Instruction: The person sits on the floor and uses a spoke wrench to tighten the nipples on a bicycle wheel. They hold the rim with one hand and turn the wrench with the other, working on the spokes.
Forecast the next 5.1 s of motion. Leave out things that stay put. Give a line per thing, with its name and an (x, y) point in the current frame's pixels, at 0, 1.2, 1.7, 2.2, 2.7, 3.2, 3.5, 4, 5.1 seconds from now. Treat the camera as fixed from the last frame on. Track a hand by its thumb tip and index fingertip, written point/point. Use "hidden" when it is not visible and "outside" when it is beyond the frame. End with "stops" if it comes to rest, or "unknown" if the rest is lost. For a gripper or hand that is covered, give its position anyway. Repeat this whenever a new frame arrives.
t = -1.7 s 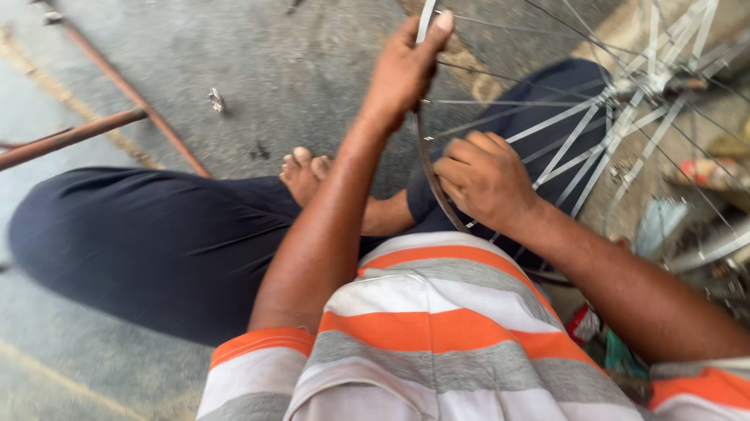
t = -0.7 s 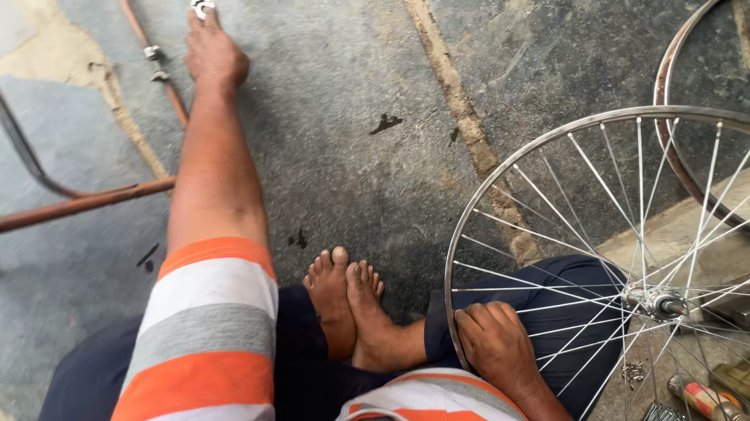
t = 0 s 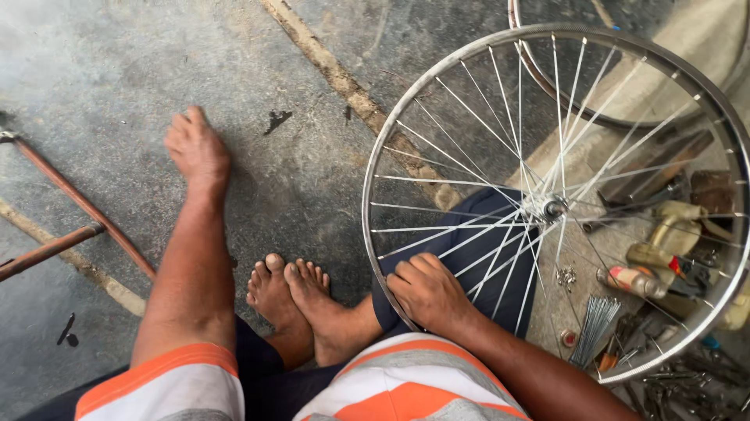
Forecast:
spoked bicycle wheel: (545, 208) (564, 215) (538, 212) (535, 207) (531, 206) (531, 204) (529, 208) (538, 207) (540, 204)
round metal spoke wrench: hidden outside (433, 308) (417, 287) (418, 281) (409, 284) (395, 294) stops
left hand: (201, 135)/(200, 120) (390, 187)/(363, 175) (396, 176)/(377, 163) (398, 171)/(378, 154) (400, 169)/(378, 152) (400, 170)/(379, 152) (402, 170)/(378, 151) (403, 172)/(380, 157) (402, 173)/(383, 160)
right hand: (389, 291)/(394, 288) (417, 273)/(430, 262) (424, 283)/(431, 267) (416, 273)/(433, 260) (425, 274)/(437, 259) (414, 271)/(431, 249) (423, 273)/(415, 258) (416, 288)/(416, 276) (410, 286)/(413, 262)

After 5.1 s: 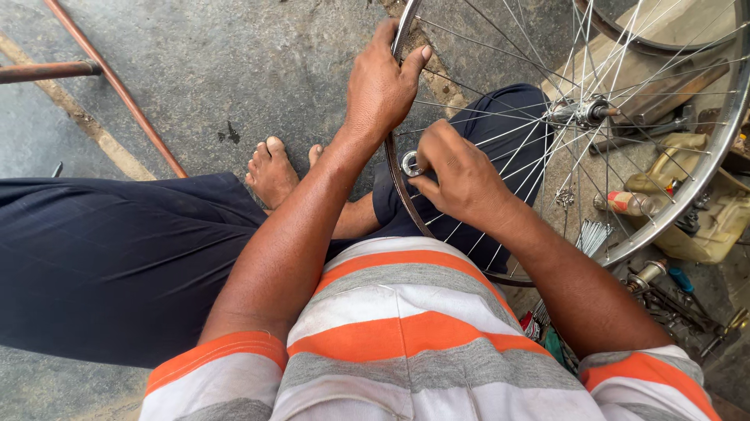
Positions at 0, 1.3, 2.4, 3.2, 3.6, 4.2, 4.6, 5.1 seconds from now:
left hand: (425, 52)/(403, 34) (424, 54)/(399, 30) (419, 61)/(399, 44) (420, 60)/(395, 32) (421, 59)/(397, 33) (422, 55)/(397, 28) (422, 56)/(400, 31) (412, 60)/(391, 45)
right hand: (412, 184)/(421, 156) (418, 164)/(419, 159) (414, 167)/(412, 152) (405, 167)/(410, 165) (410, 180)/(413, 154) (410, 188)/(407, 160) (408, 173)/(414, 170) (413, 182)/(414, 176)

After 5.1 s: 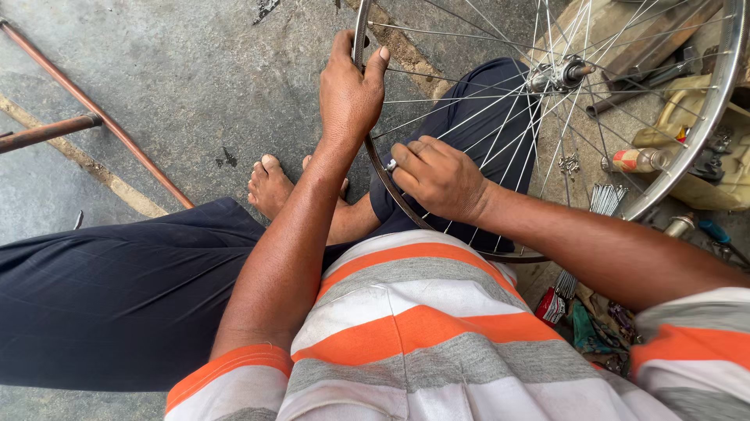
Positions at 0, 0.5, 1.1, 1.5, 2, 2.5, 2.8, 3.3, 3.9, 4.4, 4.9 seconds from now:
round metal spoke wrench: (393, 166) (401, 180) (402, 151) (396, 169) stops
left hand: (383, 53)/(361, 42) (383, 50)/(368, 74) (374, 55)/(367, 97) (386, 54)/(373, 75) stops
right hand: (403, 175)/(403, 168) (414, 195)/(412, 183) (411, 153)/(404, 141) (400, 168)/(394, 154) (400, 171)/(397, 154) (400, 169)/(399, 152) (403, 173)/(397, 158) (399, 172)/(399, 159) (393, 172)/(401, 170) (400, 161)/(397, 152) (410, 179)/(403, 167)

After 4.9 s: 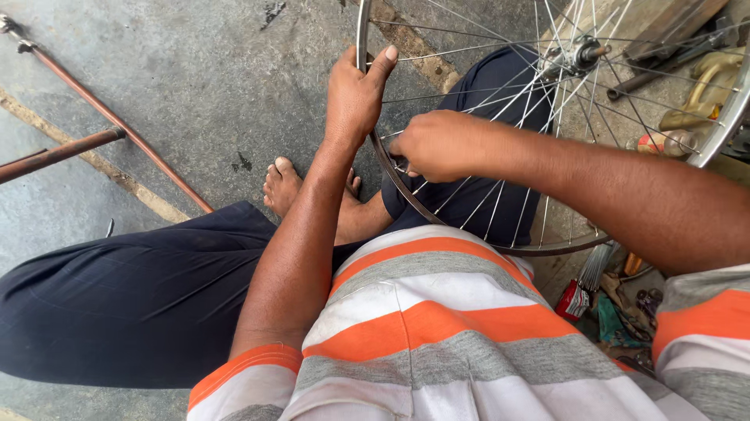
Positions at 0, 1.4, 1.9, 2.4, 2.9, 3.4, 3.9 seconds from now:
round metal spoke wrench: (400, 163) hidden (401, 166) (418, 195) (413, 184) (407, 172) (412, 171)
right hand: (417, 171)/(410, 159) (405, 158)/(409, 154) (413, 171)/(412, 155) (431, 198)/(427, 190) (445, 156)/(448, 151) (415, 181)/(417, 166) (417, 175)/(417, 154)

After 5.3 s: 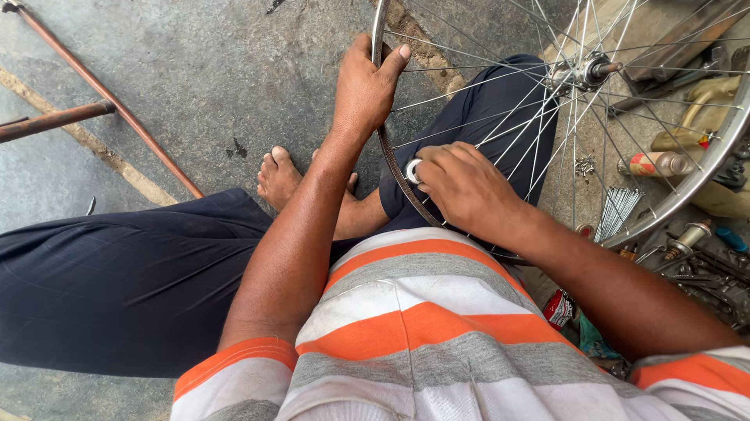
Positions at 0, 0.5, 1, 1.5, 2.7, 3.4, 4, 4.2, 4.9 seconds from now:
round metal spoke wrench: (415, 171) (415, 174) (420, 165) (416, 175) (430, 192) (413, 174) (411, 176) (416, 174) (408, 178)
right hand: (422, 192)/(420, 172) (422, 190)/(416, 165) (417, 181)/(418, 170) (422, 189)/(420, 162) (446, 212)/(443, 200) (410, 165)/(414, 162) (415, 178)/(408, 156) (421, 182)/(413, 161) (416, 173)/(416, 164)

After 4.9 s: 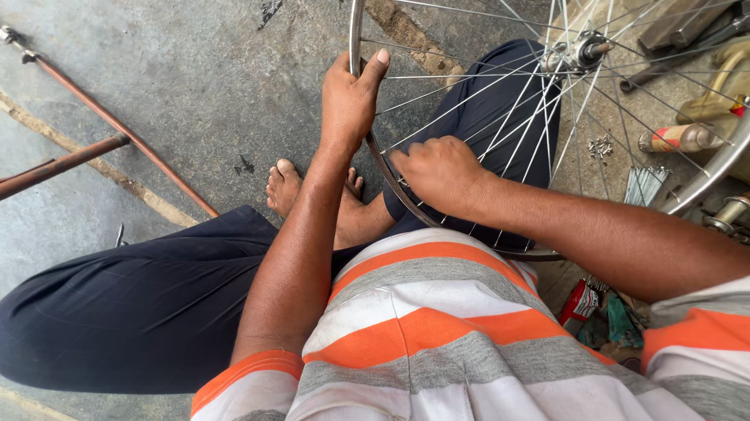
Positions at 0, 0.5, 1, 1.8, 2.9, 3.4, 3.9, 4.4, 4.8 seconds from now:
spoked bicycle wheel: (574, 54) (572, 53) (569, 52) (569, 52) (560, 48) (560, 47) (563, 47) stops
round metal spoke wrench: (403, 180) (404, 179) (405, 179) hidden (411, 154) (405, 165) stops
left hand: (386, 52)/(373, 74) (385, 54)/(375, 71) (384, 52)/(374, 70) (373, 42)/(372, 65) (387, 42)/(378, 50) (387, 48)/(377, 56) (388, 50)/(380, 62) (389, 51)/(376, 60) (391, 51)/(376, 70)
right hand: (411, 174)/(410, 166) (397, 172)/(405, 170) (412, 174)/(405, 151) (402, 180)/(410, 182) (423, 153)/(419, 144) (404, 166)/(404, 151) (417, 152)/(404, 141) (405, 163)/(403, 151) (413, 156)/(406, 144)

